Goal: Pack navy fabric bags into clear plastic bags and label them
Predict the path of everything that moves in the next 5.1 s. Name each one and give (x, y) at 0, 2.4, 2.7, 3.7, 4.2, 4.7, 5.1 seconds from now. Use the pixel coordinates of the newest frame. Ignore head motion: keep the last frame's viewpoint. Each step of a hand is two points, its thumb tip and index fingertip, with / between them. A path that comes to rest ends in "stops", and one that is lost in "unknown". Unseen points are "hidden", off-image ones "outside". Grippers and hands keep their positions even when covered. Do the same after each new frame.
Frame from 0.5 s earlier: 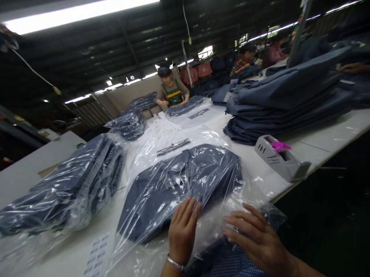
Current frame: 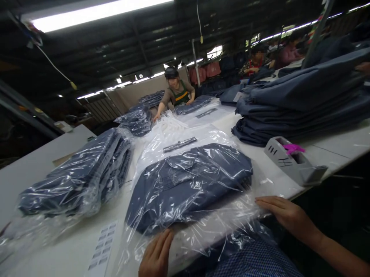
navy fabric bag in clear plastic bag: (190, 185) (186, 196) (194, 187) (183, 192) stops
right hand: (273, 204)/(257, 200) (333, 210)/(324, 184) (246, 174)/(238, 162) unknown

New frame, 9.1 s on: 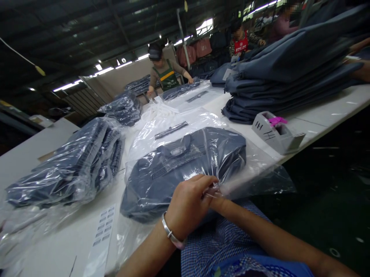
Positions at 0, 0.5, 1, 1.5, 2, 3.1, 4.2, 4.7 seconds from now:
navy fabric bag in clear plastic bag: (184, 168) (188, 169) (188, 167) (190, 164) (183, 170) (176, 174) (183, 169) (184, 168)
left hand: (214, 192)/(223, 186) (220, 202)/(224, 197) (218, 207)/(223, 201) (179, 191)/(179, 180) (174, 209)/(169, 189) (175, 211)/(172, 192) (172, 219)/(172, 201) (170, 217)/(172, 201)

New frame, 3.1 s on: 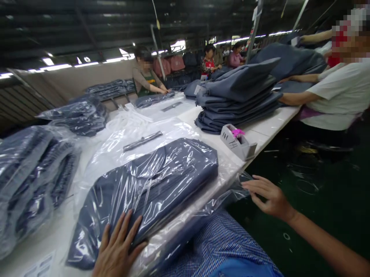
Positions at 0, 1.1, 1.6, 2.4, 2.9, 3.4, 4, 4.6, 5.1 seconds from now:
navy fabric bag in clear plastic bag: (147, 192) (155, 185) (156, 184) (144, 193) (146, 193) (146, 192) (145, 194) (143, 192) (158, 181)
left hand: (144, 240)/(141, 216) (141, 251)/(141, 228) (138, 250)/(141, 228) stops
right hand: (250, 191)/(241, 187) (208, 245)/(201, 242) (197, 225)/(197, 225) (236, 195)/(237, 190) (231, 196)/(227, 192) (230, 195)/(229, 195) (226, 197)/(227, 203) (203, 162)/(198, 164) (198, 165)/(191, 165)

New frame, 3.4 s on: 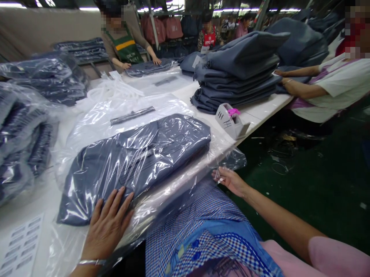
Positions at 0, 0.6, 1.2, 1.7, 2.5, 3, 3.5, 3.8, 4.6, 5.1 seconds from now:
navy fabric bag in clear plastic bag: (138, 164) (138, 164) (136, 162) (151, 153) (157, 149) (158, 151) (156, 154) (153, 152) (137, 159) (141, 163)
right hand: (220, 169)/(218, 169) (216, 170)/(216, 175) (197, 137)/(193, 138) (192, 141)/(185, 140) (193, 141)/(185, 141) (193, 141)/(186, 140) (194, 139)/(186, 140) (194, 139)/(186, 139) (199, 140)/(195, 131) (214, 153)/(208, 150)

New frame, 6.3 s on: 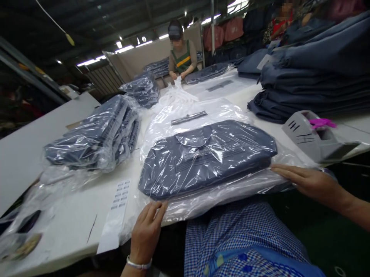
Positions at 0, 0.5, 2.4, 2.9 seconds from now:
left hand: (156, 214)/(166, 203) (157, 210)/(165, 202) (154, 194)/(157, 192) (164, 171)/(160, 183)
right hand: (296, 180)/(274, 170) (304, 181)/(285, 170) (273, 162)/(262, 159) (252, 146)/(264, 151)

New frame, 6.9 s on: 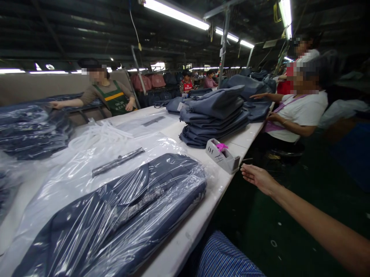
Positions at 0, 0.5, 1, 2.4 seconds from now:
navy fabric bag in clear plastic bag: hidden hidden (121, 227) (132, 220)
right hand: (243, 165)/(242, 166) (243, 178)/(240, 175) (187, 190)/(191, 187) (172, 173)/(177, 166)

